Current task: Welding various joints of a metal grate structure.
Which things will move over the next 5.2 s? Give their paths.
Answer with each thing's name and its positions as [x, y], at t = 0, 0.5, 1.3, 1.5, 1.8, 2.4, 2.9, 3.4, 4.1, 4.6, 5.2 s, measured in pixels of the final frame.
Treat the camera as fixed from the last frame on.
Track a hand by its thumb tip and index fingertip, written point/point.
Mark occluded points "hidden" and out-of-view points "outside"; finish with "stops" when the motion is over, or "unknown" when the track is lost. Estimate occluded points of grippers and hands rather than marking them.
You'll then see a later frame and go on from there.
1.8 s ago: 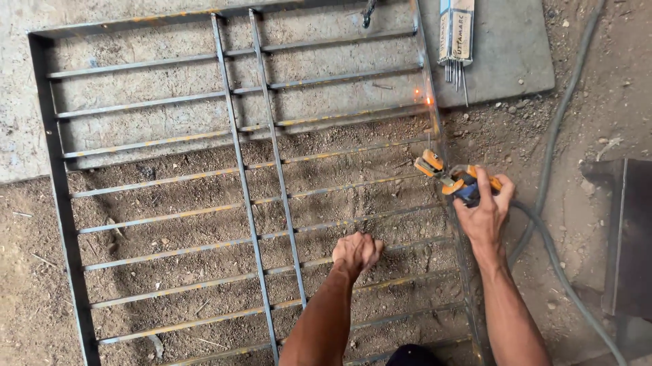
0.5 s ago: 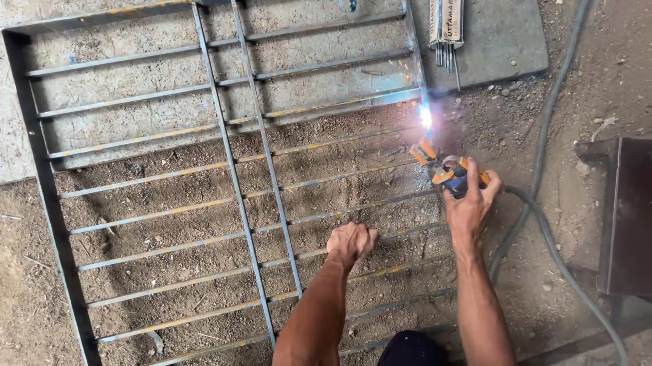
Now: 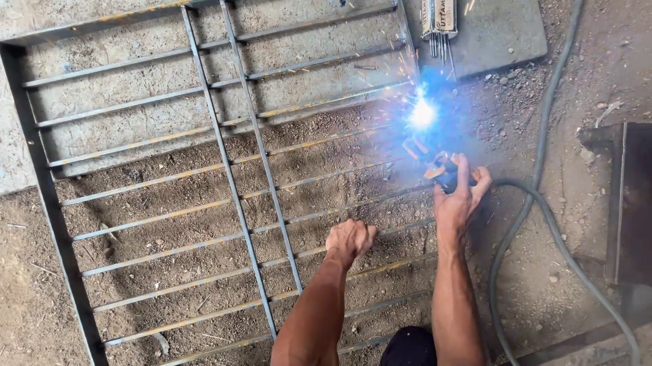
orange and blue electrode holder: [440, 168] [438, 174] [446, 201] [446, 201] [446, 203] [444, 205] [443, 224] [447, 230] [449, 231] [450, 231] [455, 248]
right hand: [436, 189]/[461, 157] [438, 194]/[460, 163] [442, 218]/[465, 191] [442, 220]/[469, 191] [441, 222]/[469, 193] [441, 225]/[467, 196] [442, 237]/[467, 213] [443, 247]/[469, 220] [445, 245]/[471, 221] [447, 248]/[473, 223] [451, 260]/[478, 240]

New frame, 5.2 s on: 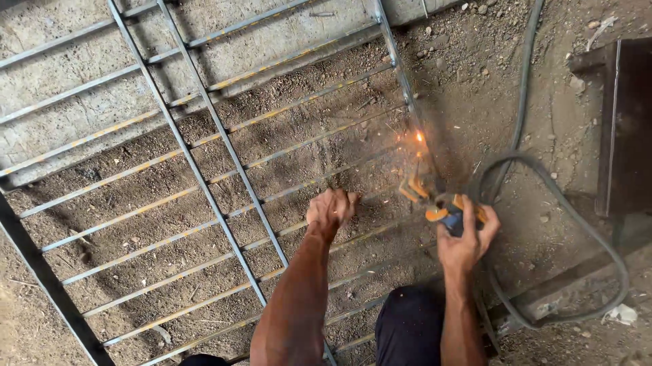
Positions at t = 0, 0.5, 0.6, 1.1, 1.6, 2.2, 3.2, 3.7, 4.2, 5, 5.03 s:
orange and blue electrode holder: [443, 206] [454, 217] [455, 215] [454, 215] [456, 214] [466, 225] [465, 191] [459, 184] [459, 190] [468, 206] [468, 204]
left hand: [351, 193]/[341, 212] [348, 195]/[339, 209] [350, 195]/[344, 199] [350, 190]/[340, 205] [348, 189]/[340, 203] [339, 175]/[334, 179] outside outside outside stops
right hand: [440, 219]/[466, 196] [449, 233]/[475, 207] [451, 233]/[476, 207] [450, 231]/[478, 206] [452, 230]/[479, 204] [469, 235]/[489, 213] [456, 206]/[466, 180] [456, 202]/[468, 173] [457, 207]/[468, 179] [474, 222]/[480, 198] [474, 222]/[481, 198]

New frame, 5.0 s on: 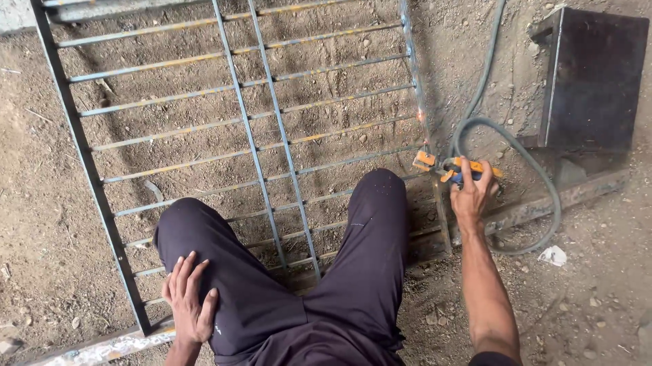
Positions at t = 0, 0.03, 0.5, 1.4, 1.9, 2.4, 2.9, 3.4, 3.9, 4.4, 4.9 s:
orange and blue electrode holder: [452, 169] [452, 167] [455, 167] [458, 166] [458, 176] [584, 331] [494, 209] [479, 189] [481, 184] [469, 188] [478, 184]
left hand: [216, 290]/[205, 261] [216, 289]/[204, 261] [217, 289]/[205, 259] [218, 286]/[208, 257] [220, 286]/[211, 258] [218, 291]/[210, 262] [226, 292]/[216, 261] [229, 293]/[218, 262] [226, 292]/[217, 262] [224, 293]/[212, 263] [222, 294]/[212, 266]
right hand: [456, 186]/[463, 160] [456, 187]/[463, 159] [457, 186]/[464, 157] [456, 181]/[460, 158] [463, 191]/[482, 167] [568, 338]/[597, 313] [497, 222]/[507, 207] [483, 205]/[487, 179] [484, 203]/[489, 177] [470, 205]/[490, 171] [482, 200]/[488, 172]

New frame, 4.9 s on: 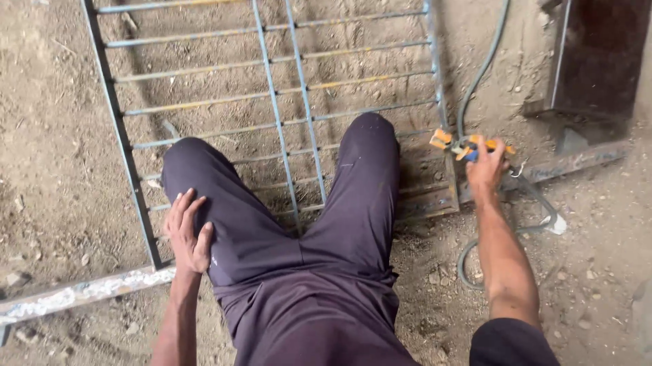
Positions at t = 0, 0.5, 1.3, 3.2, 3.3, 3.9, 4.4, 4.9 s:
orange and blue electrode holder: [467, 146] [460, 142] [467, 148] [472, 150] [470, 148] [475, 175] [472, 172] [468, 172]
right hand: [469, 163]/[478, 134] [467, 160]/[478, 130] [472, 167]/[475, 139] [470, 165]/[474, 139] [471, 166]/[475, 139] [477, 191]/[482, 165] [477, 189]/[481, 162] [468, 193]/[477, 164]

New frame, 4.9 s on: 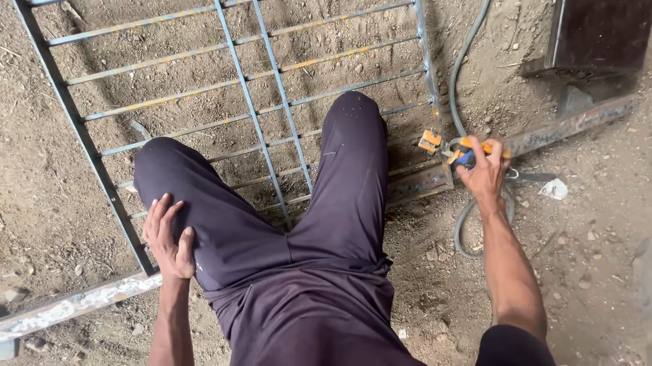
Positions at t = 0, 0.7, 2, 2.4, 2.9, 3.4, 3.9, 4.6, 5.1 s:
orange and blue electrode holder: [459, 150] [460, 157] [460, 156] [459, 153] [470, 178] [464, 174] [461, 175] stops
right hand: [461, 171]/[468, 141] [460, 173]/[474, 145] [459, 170]/[469, 145] [457, 171]/[469, 143] [469, 194]/[479, 168] [464, 192]/[472, 165] [459, 194]/[470, 167] [453, 190]/[466, 166] [456, 197]/[469, 169]

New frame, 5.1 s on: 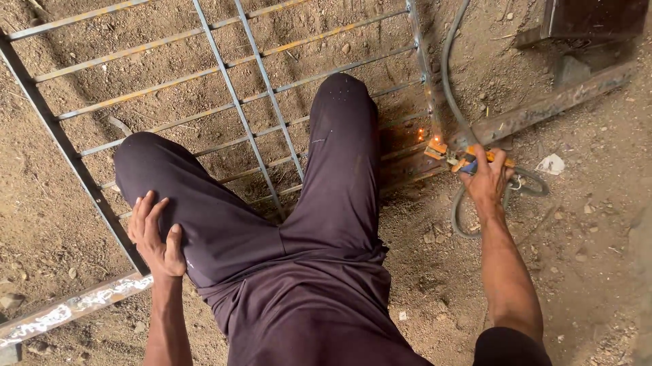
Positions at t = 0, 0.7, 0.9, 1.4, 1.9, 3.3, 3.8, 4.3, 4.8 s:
orange and blue electrode holder: [464, 159] [499, 285] [485, 270] [562, 35] outside hidden hidden hidden [522, 119]
left hand: [178, 225]/[166, 201] [178, 213]/[164, 188] [179, 204]/[164, 179] [229, 105]/[224, 84] outside unknown
right hand: [462, 179]/[474, 149] [506, 267]/[495, 262] [515, 260]/[511, 253] [540, 51]/[558, 36] outside unknown

